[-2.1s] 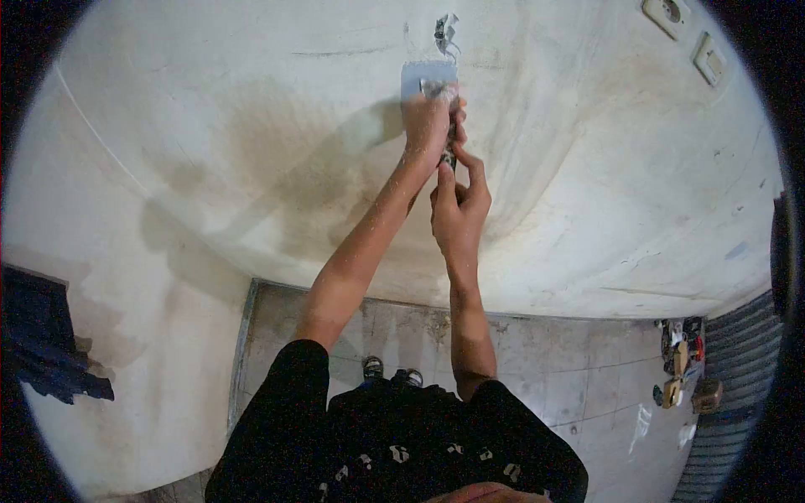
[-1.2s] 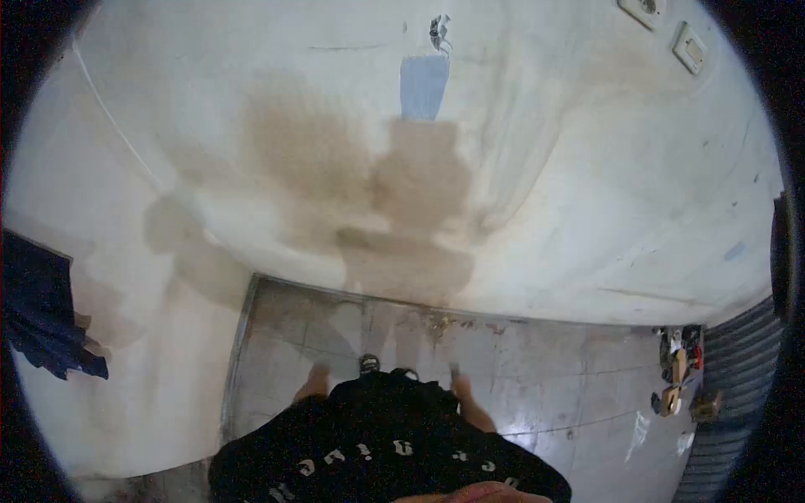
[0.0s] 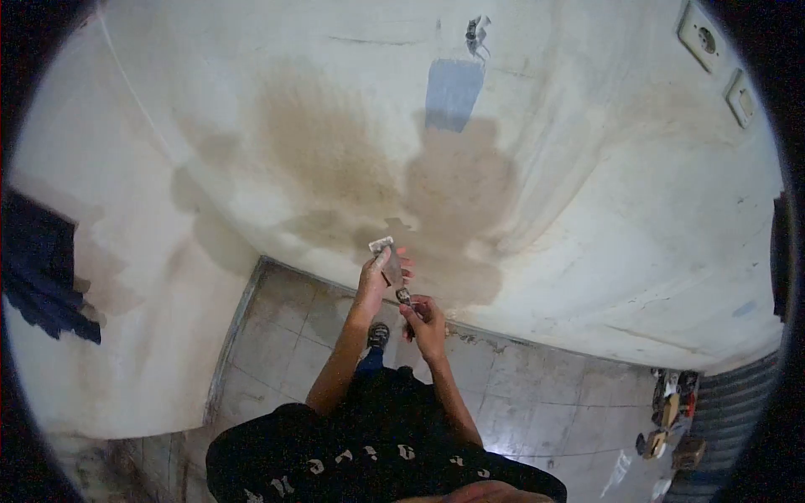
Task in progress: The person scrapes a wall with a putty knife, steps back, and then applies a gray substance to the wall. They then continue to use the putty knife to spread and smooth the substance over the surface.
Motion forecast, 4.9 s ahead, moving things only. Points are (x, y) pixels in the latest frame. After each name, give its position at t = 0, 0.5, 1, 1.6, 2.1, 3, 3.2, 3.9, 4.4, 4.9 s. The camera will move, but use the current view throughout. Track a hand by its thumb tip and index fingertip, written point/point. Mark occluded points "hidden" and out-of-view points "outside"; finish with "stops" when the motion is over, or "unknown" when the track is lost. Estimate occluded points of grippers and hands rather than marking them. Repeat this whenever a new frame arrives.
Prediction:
metal putty knife with dark handle: (396, 279) (421, 201) (414, 196) (411, 197) (426, 199) (427, 190) stops
left hand: (386, 246)/(403, 251) (415, 154)/(442, 175) (424, 153)/(432, 173) (420, 151)/(427, 171) (419, 149)/(450, 181) (427, 137)/(450, 172) (428, 138)/(450, 174) (424, 131)/(449, 166) (439, 134)/(448, 163) (436, 138)/(443, 174)
right hand: (406, 304)/(409, 299) (415, 235)/(416, 228) (404, 237)/(420, 219) (403, 231)/(416, 217) (414, 231)/(423, 223) (409, 227)/(417, 219) (409, 228)/(418, 220) (415, 219)/(417, 212) (418, 217)/(412, 222) (412, 218)/(407, 224)

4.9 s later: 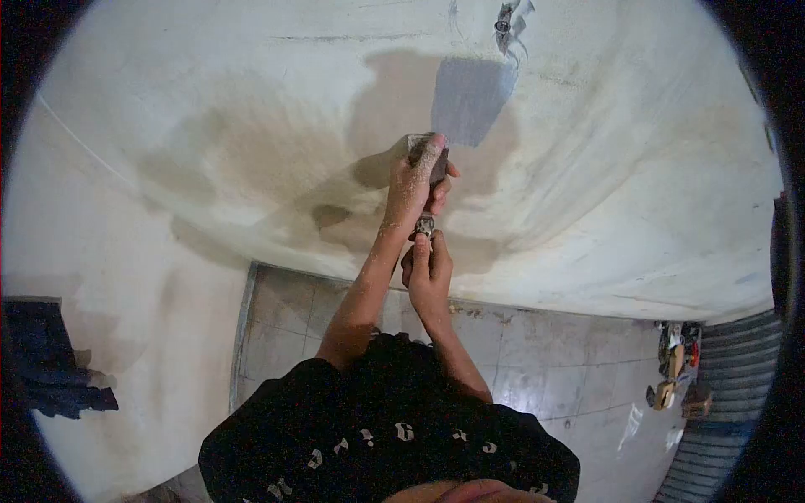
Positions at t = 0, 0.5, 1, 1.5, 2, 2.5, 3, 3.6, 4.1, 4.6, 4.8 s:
metal putty knife with dark handle: (426, 199) (420, 202) (405, 212) (406, 202) (419, 223) (430, 213) (432, 214) (437, 207) (436, 216) stops
left hand: (436, 136)/(449, 178) (435, 140)/(438, 177) (418, 147)/(422, 185) (426, 137)/(428, 178) (404, 162)/(444, 200) (417, 153)/(454, 190) (422, 150)/(456, 190) (425, 142)/(460, 183) (428, 153)/(460, 194) stops
right hand: (418, 238)/(412, 243) (415, 240)/(404, 247) (402, 247)/(390, 258) (401, 243)/(390, 250) (419, 260)/(403, 269) (425, 255)/(414, 263) stops

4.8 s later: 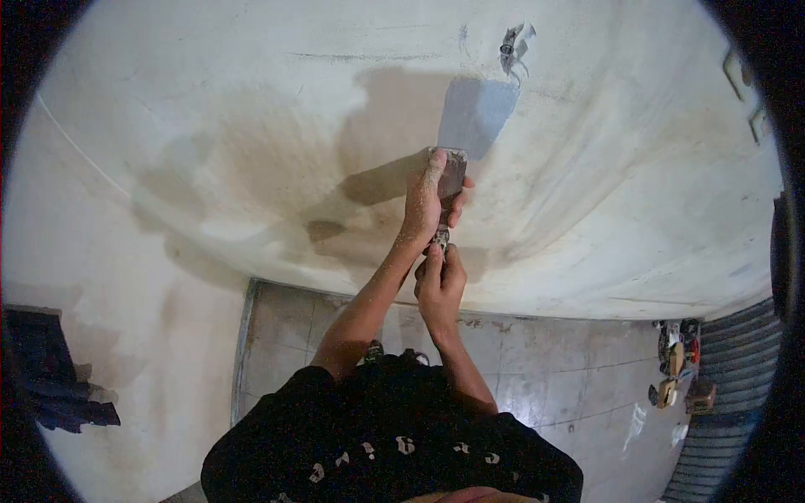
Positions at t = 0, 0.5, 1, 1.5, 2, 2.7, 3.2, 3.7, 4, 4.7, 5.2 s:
metal putty knife with dark handle: (444, 209) (444, 209) (441, 210) (428, 210) (426, 205) (422, 202) (424, 203) (420, 199) (422, 199) (423, 202) (425, 206)
left hand: (437, 150)/(467, 189) (437, 151)/(465, 190) (434, 148)/(462, 187) (420, 146)/(447, 181) (417, 144)/(446, 182) (414, 144)/(442, 182) (416, 144)/(441, 183) (418, 143)/(439, 179) (433, 148)/(439, 177) stops
right hand: (435, 249)/(427, 262) (433, 248)/(426, 262) (430, 249)/(423, 259) (418, 245)/(412, 260) (415, 243)/(408, 256) (413, 243)/(408, 256) (412, 242)/(407, 255) (419, 232)/(410, 247) (424, 232)/(412, 249) (425, 235)/(412, 250) (419, 250)/(434, 232)

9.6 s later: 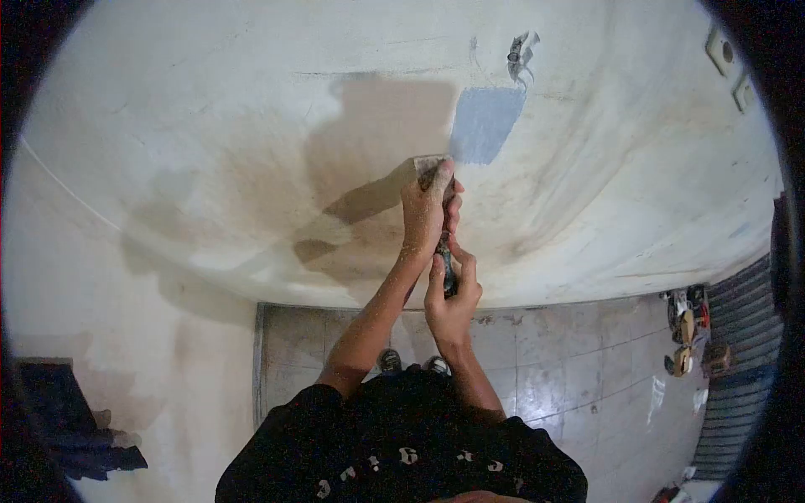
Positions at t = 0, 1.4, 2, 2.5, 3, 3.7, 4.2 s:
metal putty knife with dark handle: (443, 224) (448, 213) (456, 198) (453, 192) stops
left hand: (450, 161)/(455, 191) (459, 141)/(463, 175) (464, 123)/(471, 157) (457, 120)/(463, 157) (459, 124)/(465, 157) (463, 134)/(466, 166) (465, 120)/(468, 156)
right hand: (438, 258)/(447, 243) (449, 238)/(461, 219) (452, 239)/(464, 221) (446, 238)/(458, 218) (447, 236)/(459, 218) (445, 245)/(455, 227) (448, 232)/(457, 214)

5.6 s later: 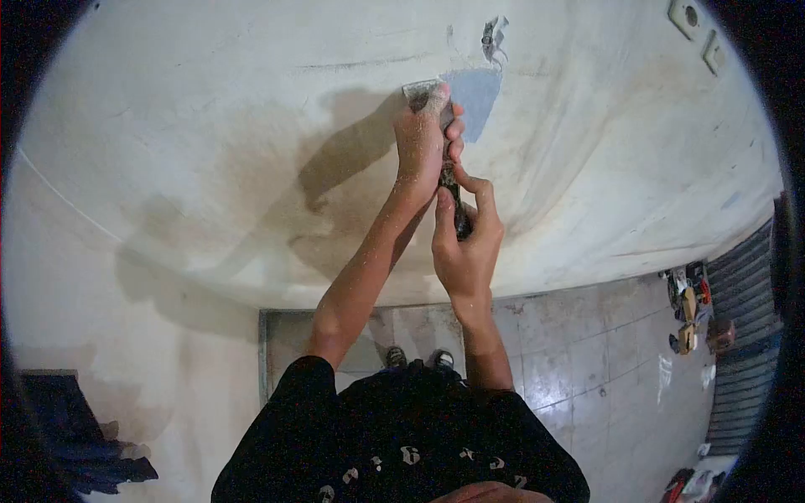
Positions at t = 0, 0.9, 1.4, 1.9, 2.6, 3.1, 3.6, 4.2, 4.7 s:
metal putty knife with dark handle: (445, 156) (434, 221) (474, 324) (489, 369) (452, 252) (447, 211) (445, 208) (444, 211) (444, 197)
left hand: (445, 95)/(456, 122) (424, 205)/(425, 204) (333, 442)/(327, 444) (435, 384)/(435, 387) (376, 305)/(394, 301) (412, 189)/(431, 188) (444, 155)/(457, 175) (441, 156)/(452, 177) (448, 142)/(454, 166)
right hand: (444, 196)/(454, 181) (434, 249)/(445, 236) (497, 444)/(501, 445) (490, 381)/(493, 382) (458, 281)/(463, 258) (458, 239)/(458, 217) (453, 242)/(453, 222) (450, 246)/(450, 226) (450, 235)/(451, 215)

